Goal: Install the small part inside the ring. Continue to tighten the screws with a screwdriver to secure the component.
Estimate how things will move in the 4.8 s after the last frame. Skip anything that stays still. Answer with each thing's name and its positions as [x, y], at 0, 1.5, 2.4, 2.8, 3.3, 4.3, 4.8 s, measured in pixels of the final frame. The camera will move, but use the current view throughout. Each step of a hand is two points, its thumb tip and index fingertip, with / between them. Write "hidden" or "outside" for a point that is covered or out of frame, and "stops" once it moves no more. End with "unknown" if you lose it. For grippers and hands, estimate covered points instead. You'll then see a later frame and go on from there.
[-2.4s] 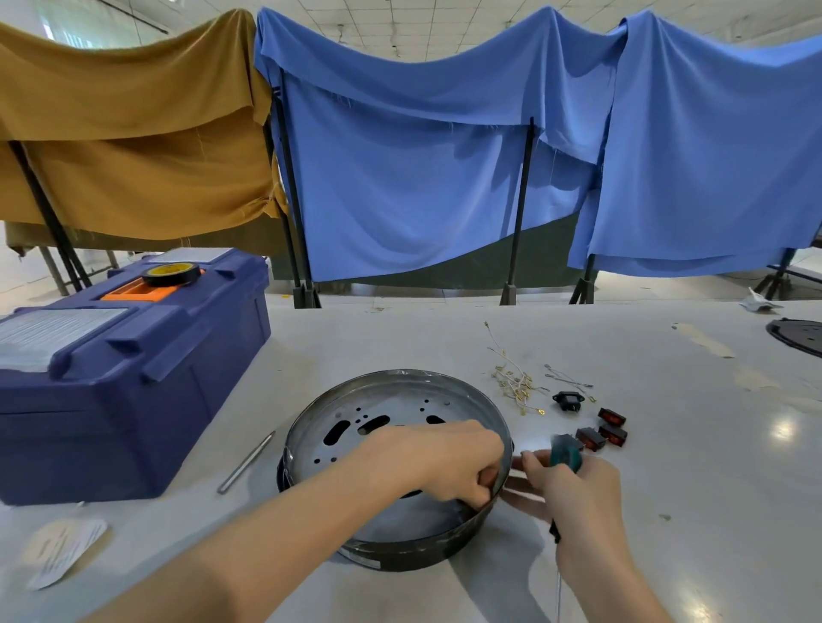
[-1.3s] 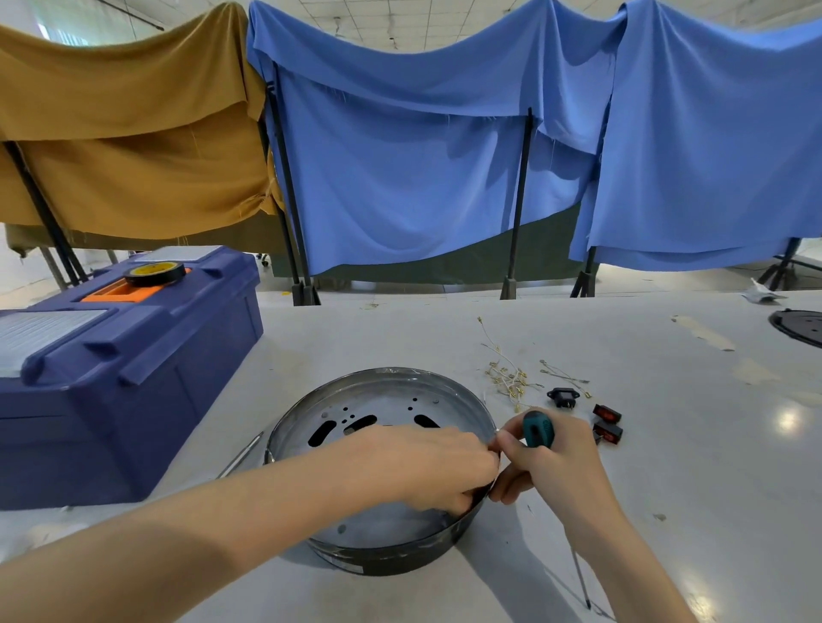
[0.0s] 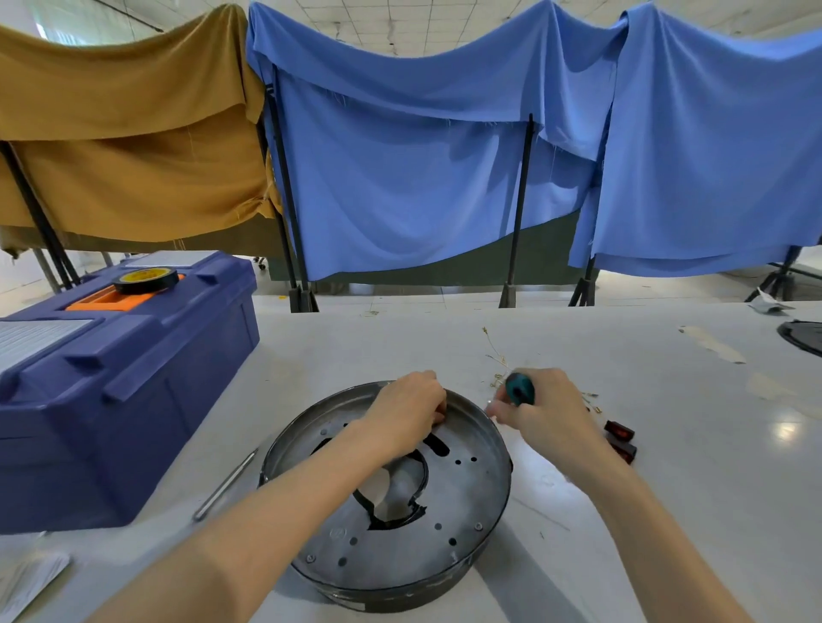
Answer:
round black metal cooker housing: [387, 495] [386, 506] [351, 528] [351, 528] [351, 528] [353, 508] [376, 491]
green-handled screwdriver: [520, 390] [492, 405] [585, 448] [577, 471] [569, 485] [640, 570] [640, 570]
long thin screw: hidden [428, 407] [414, 473] [419, 472] [426, 461] [406, 461] hidden
left hand: [442, 404]/[439, 405] [419, 404]/[419, 397] [392, 472]/[409, 473] [400, 475]/[413, 473] [411, 467]/[420, 462] [380, 460]/[402, 463] [365, 417]/[386, 414]
right hand: [494, 406]/[495, 413] [479, 431]/[488, 434] [553, 466]/[562, 468] [561, 496]/[572, 481] [567, 494]/[581, 484] [477, 417]/[475, 454] [467, 416]/[445, 406]

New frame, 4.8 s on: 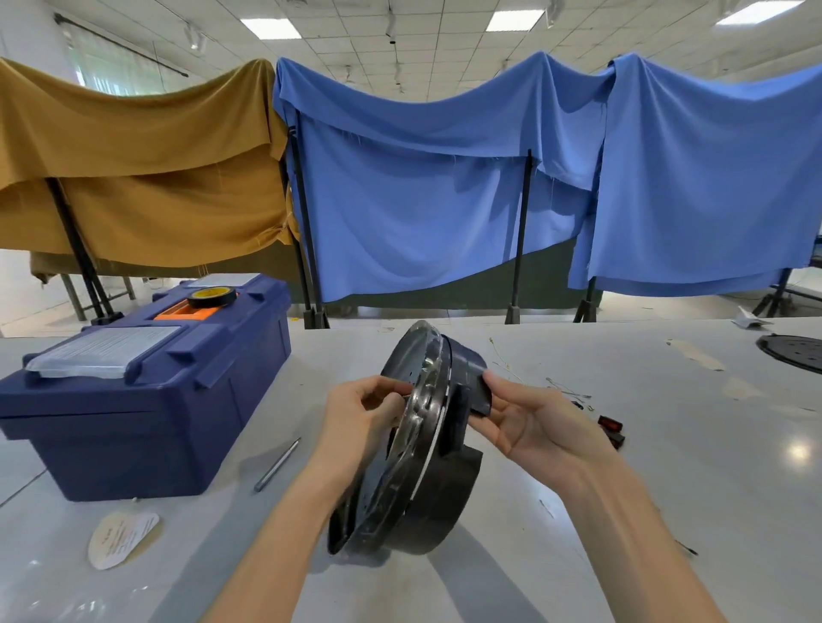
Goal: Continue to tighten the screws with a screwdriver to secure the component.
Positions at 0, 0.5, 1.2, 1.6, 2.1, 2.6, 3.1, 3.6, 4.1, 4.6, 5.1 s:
round black metal cooker housing: [414, 441] [396, 430] [429, 424] [434, 417] [444, 416] [459, 407] [459, 409] [432, 449] [427, 454] [428, 441] [429, 415]
long thin screw: hidden hidden [394, 378] [376, 362] [396, 373] [422, 373] [446, 372] [470, 372] [480, 378] [478, 371] hidden
left hand: [400, 396]/[416, 393] [370, 369]/[391, 394] [370, 380]/[400, 364] [350, 362]/[377, 348] [365, 371]/[388, 371] [385, 366]/[403, 374] [447, 372]/[474, 372] [458, 381]/[466, 374] [455, 395]/[469, 387] [456, 387]/[471, 380] [402, 374]/[425, 379]
right hand: [479, 387]/[463, 379] [431, 381]/[427, 343] [463, 368]/[452, 355] [465, 362]/[455, 348] [475, 360]/[459, 348] [486, 358]/[472, 344] [507, 361]/[476, 362] [506, 378]/[466, 371] [532, 403]/[472, 369] [524, 402]/[485, 392] [431, 377]/[431, 327]

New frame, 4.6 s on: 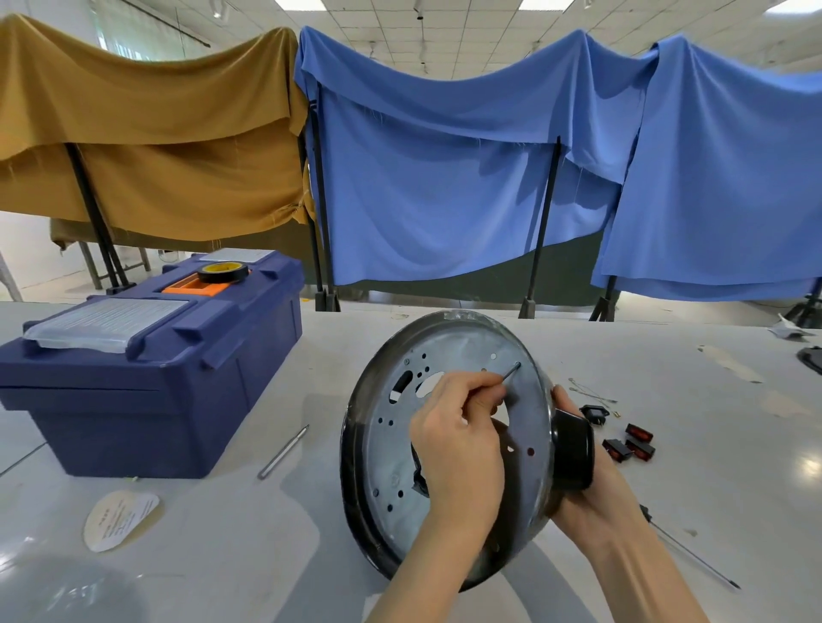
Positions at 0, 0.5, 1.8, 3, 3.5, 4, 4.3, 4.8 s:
round black metal cooker housing: [456, 450] [455, 419] [417, 408] [430, 473] [424, 475] [419, 476] [421, 477] [423, 469]
long thin screw: [511, 371] hidden hidden [501, 391] hidden hidden hidden hidden
left hand: [484, 387]/[503, 381] [424, 369]/[451, 376] [362, 394]/[388, 379] [493, 400]/[501, 395] [505, 378]/[504, 387] [490, 382]/[493, 394] [503, 387]/[504, 398] [487, 381]/[493, 383]
right hand: [568, 413]/[517, 395] [462, 377]/[465, 320] [391, 400]/[428, 324] [525, 455]/[514, 440] unknown

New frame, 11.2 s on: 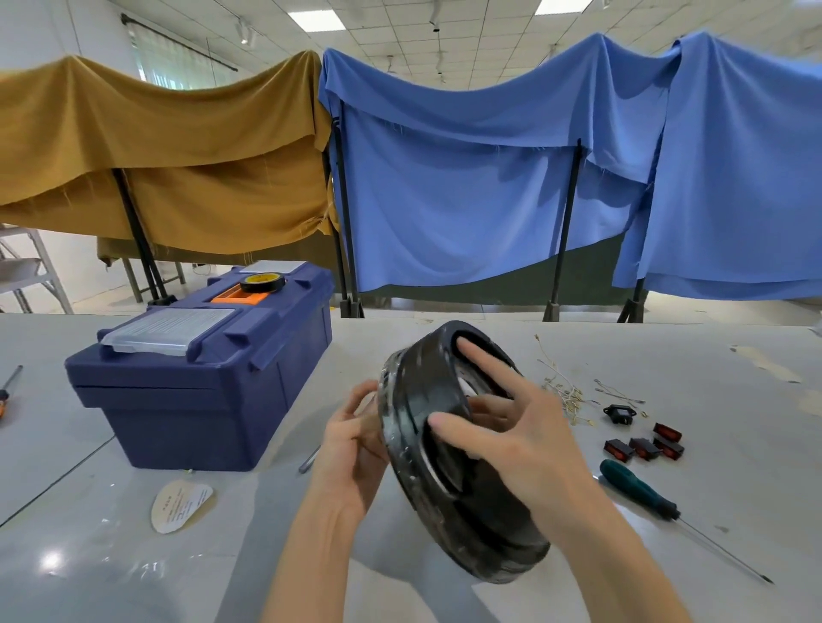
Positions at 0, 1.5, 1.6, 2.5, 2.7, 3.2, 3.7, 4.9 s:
round black metal cooker housing: [460, 450] hidden [515, 455] [519, 451] [519, 450] [518, 444] [513, 443] [472, 492]
long thin screw: hidden [569, 356] [567, 357] [537, 359] [527, 360] [506, 366] [495, 361] hidden
left hand: [395, 419]/[393, 383] [537, 377]/[560, 377] [532, 378]/[557, 376] [522, 367]/[537, 365] [509, 378]/[519, 376] [503, 379]/[508, 381] [488, 380]/[491, 378] [512, 410]/[519, 415]

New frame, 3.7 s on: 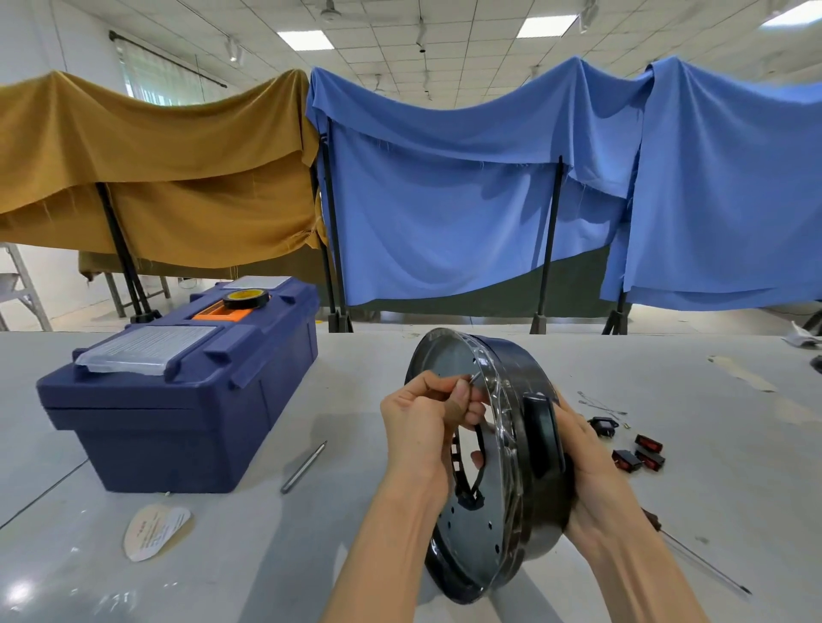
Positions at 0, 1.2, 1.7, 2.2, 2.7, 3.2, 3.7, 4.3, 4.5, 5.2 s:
round black metal cooker housing: [493, 460] [455, 510] [467, 523] [460, 524] [458, 529] [456, 522] [448, 518] [447, 518] [443, 518] [426, 521]
long thin screw: [474, 378] hidden [526, 453] hidden hidden hidden hidden hidden hidden hidden
left hand: [468, 396]/[470, 395] [495, 425]/[502, 430] [503, 446]/[509, 452] [509, 451]/[517, 458] [515, 467]/[517, 468] [524, 464]/[521, 459] [539, 468]/[536, 434] [534, 467]/[536, 440] [531, 465]/[534, 440] [517, 470]/[522, 442]
right hand: [540, 411]/[509, 382] [539, 502]/[547, 499] [542, 449]/[560, 490] [537, 435]/[567, 466] [538, 449]/[546, 456] [535, 439]/[548, 460] [534, 428]/[538, 464] [537, 422]/[524, 467] [549, 437]/[549, 491] [617, 491]/[625, 491]

